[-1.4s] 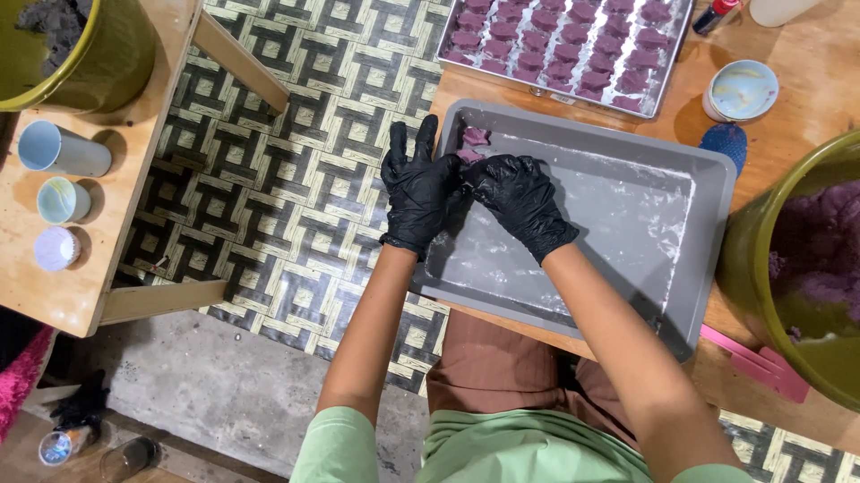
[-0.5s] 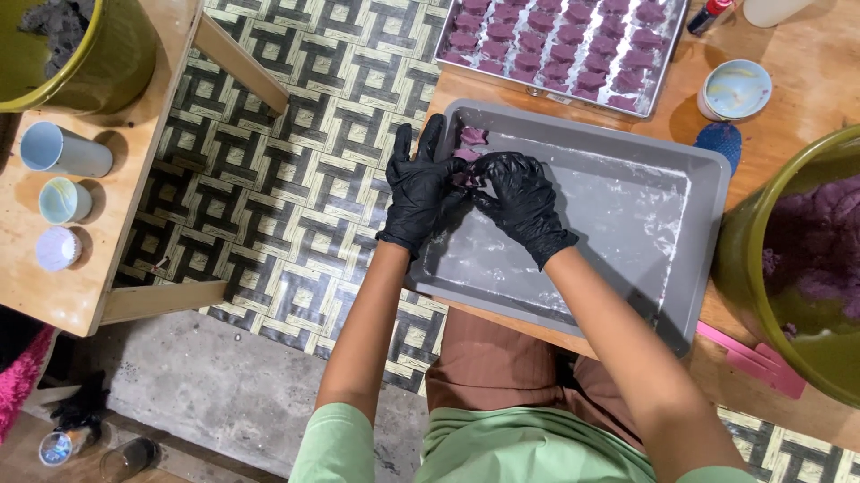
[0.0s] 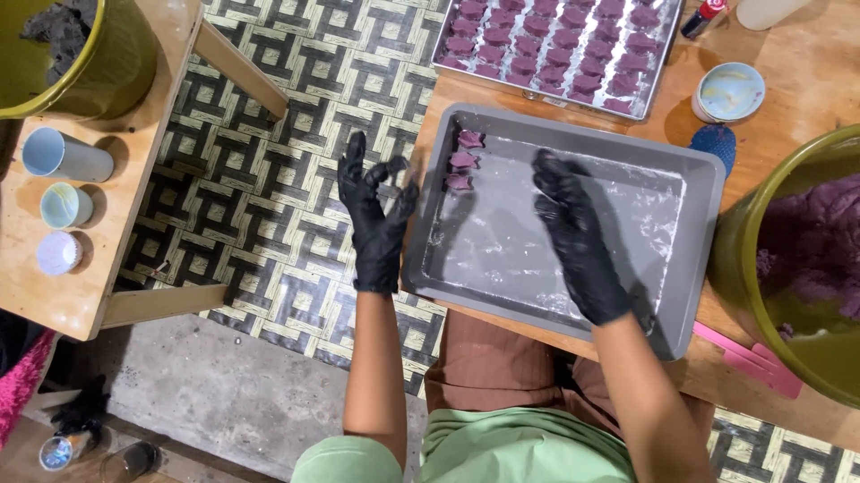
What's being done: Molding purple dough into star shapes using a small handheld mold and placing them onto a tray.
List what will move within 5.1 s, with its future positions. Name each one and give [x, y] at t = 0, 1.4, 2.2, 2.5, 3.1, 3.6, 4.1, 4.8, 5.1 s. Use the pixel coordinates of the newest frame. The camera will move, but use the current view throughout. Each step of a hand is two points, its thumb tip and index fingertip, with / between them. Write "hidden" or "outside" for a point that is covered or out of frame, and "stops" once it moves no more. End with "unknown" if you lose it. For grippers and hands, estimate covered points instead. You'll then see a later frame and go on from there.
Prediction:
left hand: [430, 187]/[410, 165] outside outside outside outside [843, 386]/[857, 336] [814, 454]/[821, 369] [765, 406]/[817, 376] [723, 398]/[809, 369]
right hand: [539, 202]/[550, 159] outside outside outside outside outside outside outside [775, 288]/[774, 277]

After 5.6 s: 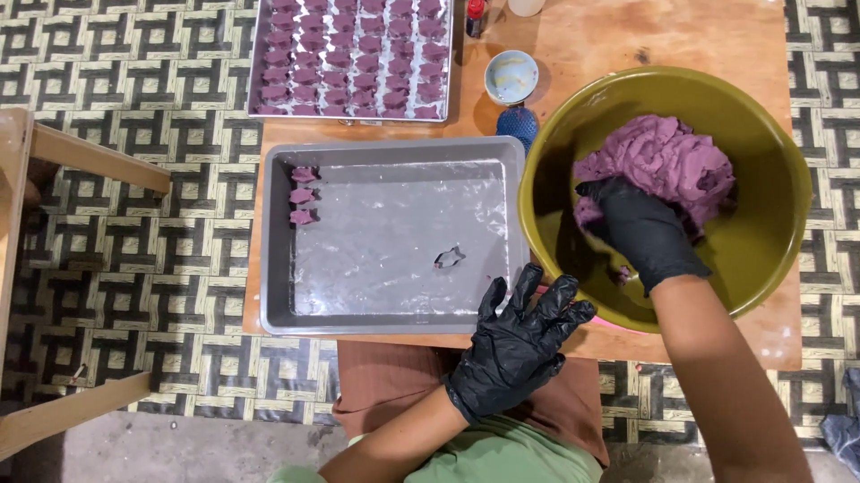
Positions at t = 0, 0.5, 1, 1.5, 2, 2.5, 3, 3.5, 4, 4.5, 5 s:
handful of purple dough: [589, 211] [604, 241] [617, 268] [562, 222] [567, 254] [737, 231] [671, 214] [695, 259] [699, 242] [671, 248] [679, 258]
left hand: [554, 353]/[586, 308] [552, 355]/[589, 309] [554, 355]/[589, 309] [564, 359]/[592, 311] [558, 354]/[589, 311] [556, 358]/[587, 312] [555, 356]/[586, 310] [553, 352]/[584, 307] [554, 354]/[585, 307] [555, 353]/[586, 306] [563, 328]/[587, 297]
right hand: [594, 216]/[580, 186] [581, 268]/[580, 270] [605, 278]/[596, 274] [574, 226]/[572, 204] [571, 268]/[563, 264] [734, 183]/[744, 142] [727, 228]/[707, 199] [740, 233]/[705, 235] [746, 232]/[685, 191] [714, 233]/[678, 196] [731, 230]/[688, 197]

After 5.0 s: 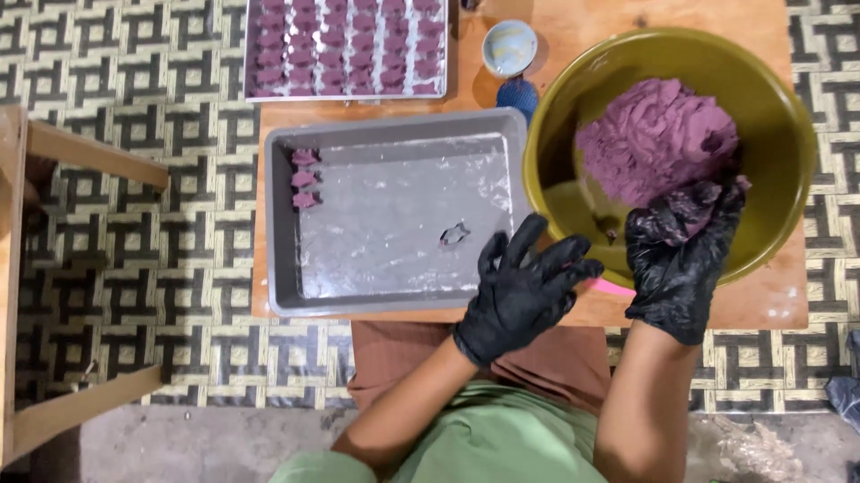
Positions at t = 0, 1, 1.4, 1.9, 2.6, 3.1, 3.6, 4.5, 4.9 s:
handful of purple dough: [685, 215] [693, 204] [700, 221] [668, 236] [611, 324] [665, 309] [707, 221] [664, 194] [667, 197]
left hand: [570, 296]/[593, 263] [441, 114]/[459, 29] [642, 60]/outside [596, 30]/outside [612, 74]/[695, 38] [641, 77]/[612, 4] [479, 109]/[490, 55] [470, 252]/[501, 233] [474, 252]/[502, 235]
right hand: [736, 184]/[692, 156] [728, 181]/[714, 155] [689, 219]/[685, 194] [649, 236]/[658, 210] [594, 326]/[589, 299] [672, 320]/[652, 285] [773, 225]/[729, 175] [651, 189]/[665, 170] [656, 191]/[658, 162]

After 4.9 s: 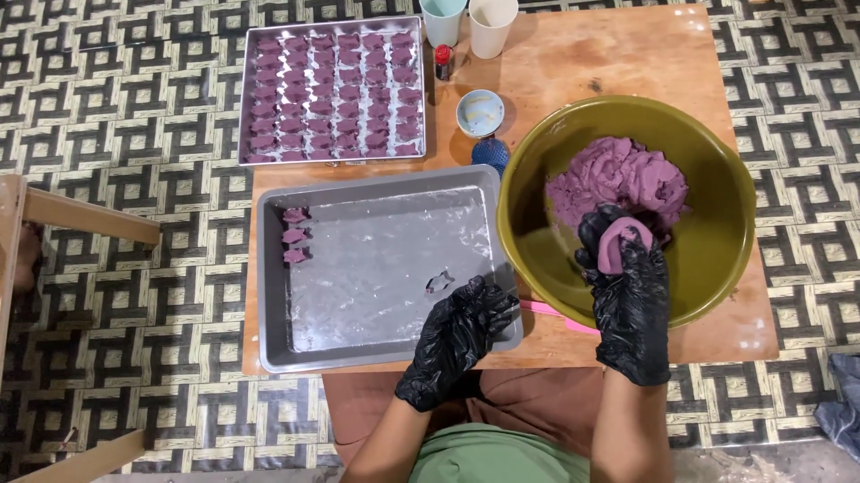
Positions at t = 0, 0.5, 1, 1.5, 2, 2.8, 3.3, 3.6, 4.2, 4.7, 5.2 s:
small metal star-shaped mold: [439, 282] [439, 282] [439, 282] [439, 282] [436, 278] [613, 221] [610, 221] [614, 223] stops
handful of purple dough: [623, 244] [631, 245] [628, 244] [638, 230] [627, 230] [621, 228] [618, 227] [624, 228] [630, 228] stops
left hand: [456, 299]/[481, 281] [459, 299]/[486, 284] [460, 299]/[488, 285] [453, 292]/[487, 269] [441, 300]/[432, 282] [629, 242]/[615, 197] [622, 246]/[609, 200] [625, 238]/[620, 208] [635, 237]/[628, 214] stops
right hand: [613, 240]/[613, 214] [644, 227]/[638, 210] [635, 230]/[647, 203] [617, 245]/[648, 206] [647, 235]/[637, 201] [690, 240]/[635, 197] [690, 240]/[629, 199] [692, 245]/[627, 198] [698, 247]/[629, 203] [702, 248]/[637, 200] [695, 252]/[638, 203]

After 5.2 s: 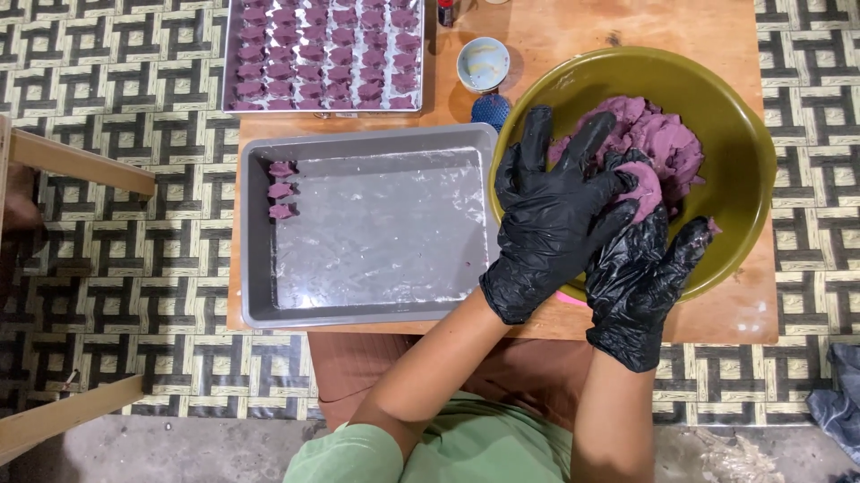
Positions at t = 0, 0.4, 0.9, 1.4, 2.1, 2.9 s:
small metal star-shaped mold: [622, 189] [616, 198] [608, 201] [613, 200] [611, 208] [548, 219]
left hand: [632, 204]/[634, 170] [615, 218]/[624, 178] [616, 218]/[614, 172] [627, 217]/[618, 163] [627, 224]/[620, 166] [550, 229]/[541, 197]
right hand: [701, 220]/[644, 165] [688, 199]/[638, 152] [665, 197]/[629, 160] [646, 186]/[623, 160] [618, 185]/[608, 168] [572, 199]/[569, 185]

